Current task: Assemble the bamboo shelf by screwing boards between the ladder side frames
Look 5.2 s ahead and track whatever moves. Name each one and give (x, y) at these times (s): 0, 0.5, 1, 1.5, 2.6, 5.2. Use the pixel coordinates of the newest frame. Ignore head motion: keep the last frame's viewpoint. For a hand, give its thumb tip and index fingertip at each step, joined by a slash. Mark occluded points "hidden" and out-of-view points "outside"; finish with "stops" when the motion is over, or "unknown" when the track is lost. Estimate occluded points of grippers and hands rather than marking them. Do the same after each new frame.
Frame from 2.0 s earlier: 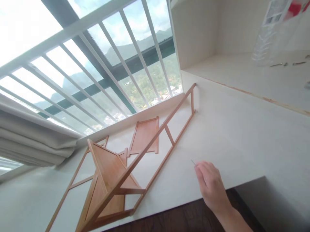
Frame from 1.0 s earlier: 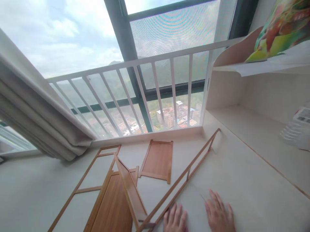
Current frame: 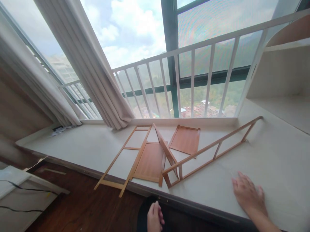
bamboo shelf board: (150, 162) (149, 164) (150, 166) (142, 160) (131, 120) (206, 140)
bamboo ladder frame with attached board: (208, 157) (208, 157) (208, 157) (208, 157) (199, 159) (199, 167)
metal hex key: hidden hidden hidden (228, 174) (164, 160) hidden
left hand: (158, 200)/(161, 212) (145, 175)/(143, 184) (145, 182)/(141, 185) (137, 171)/(133, 168) (134, 124)/(125, 116) (213, 164)/(204, 162)
right hand: (234, 181)/(232, 182) (234, 182)/(231, 182) (234, 181)/(232, 181) (229, 180)/(225, 180) (166, 163)/(166, 161) (203, 129)/(204, 131)

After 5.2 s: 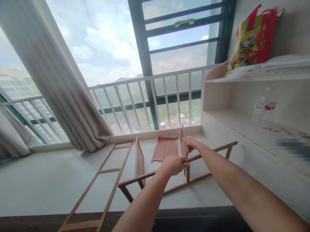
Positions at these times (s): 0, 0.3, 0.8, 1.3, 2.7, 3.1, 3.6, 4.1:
bamboo shelf board: (184, 148) (173, 146) (179, 147) (177, 141) (187, 140) (184, 137) (182, 138) (180, 139)
left hand: (190, 164)/(184, 165) (191, 165)/(185, 165) (190, 162)/(185, 163) (186, 152)/(188, 152) (193, 153)/(187, 154) (190, 154)/(186, 154) (190, 155)/(186, 153) (188, 156)/(186, 154)
right hand: (180, 137)/(181, 139) (168, 142)/(170, 143) (176, 143)/(179, 144) (176, 148)/(178, 150) (277, 121)/(283, 122) (287, 128)/(300, 127) (285, 129)/(291, 127) (251, 114)/(252, 114)

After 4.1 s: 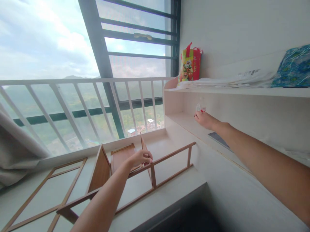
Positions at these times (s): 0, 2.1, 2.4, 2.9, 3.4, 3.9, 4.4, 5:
small metal screw: (195, 115) hidden (154, 208) (160, 170) (159, 167) (160, 168) (156, 169) (155, 165)

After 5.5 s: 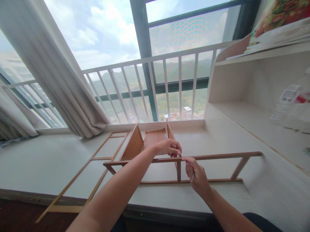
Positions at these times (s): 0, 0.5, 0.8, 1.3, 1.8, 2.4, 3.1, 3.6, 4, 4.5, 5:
metal hex key: (192, 178) (190, 168) (188, 172) (189, 175) (189, 173) (190, 174) (192, 178) (199, 182) (171, 184) (173, 178) (177, 171)
left hand: (183, 154)/(180, 153) (183, 154)/(181, 154) (183, 155)/(181, 155) (182, 155)/(180, 155) (184, 155)/(181, 158) (183, 156)/(182, 159) (183, 156)/(182, 159) (183, 156)/(182, 158) (184, 157)/(181, 159) (184, 158)/(181, 159) (182, 162)/(182, 159)
right hand: (188, 163)/(182, 160) (185, 162)/(180, 156) (183, 165)/(178, 158) (183, 165)/(177, 157) (183, 162)/(178, 155) (183, 162)/(177, 155) (186, 163)/(181, 156) (190, 165)/(187, 163) (171, 184)/(168, 188) (167, 180)/(170, 188) (183, 174)/(176, 169)

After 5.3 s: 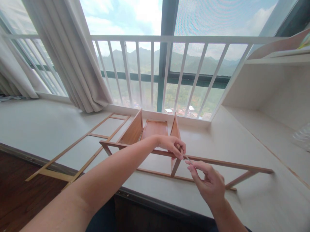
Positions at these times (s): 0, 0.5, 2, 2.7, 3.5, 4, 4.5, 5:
metal hex key: (187, 160) (188, 164) hidden (180, 170) (183, 162) (184, 162) (183, 163) (189, 163)
right hand: (191, 169)/(191, 166) (192, 168)/(195, 176) (182, 166)/(175, 160) (179, 177)/(176, 156) (179, 173)/(177, 170) (185, 174)/(180, 176) (191, 174)/(179, 169) (191, 167)/(185, 162)

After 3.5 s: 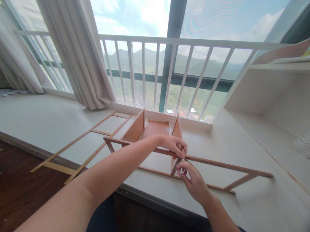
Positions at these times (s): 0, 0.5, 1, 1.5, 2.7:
metal hex key: (184, 162) (184, 162) (184, 162) (189, 162) (195, 169)
right hand: (179, 172)/(178, 169) (185, 173)/(180, 175) (191, 173)/(180, 168) (191, 167)/(186, 161) (189, 164)/(186, 158)

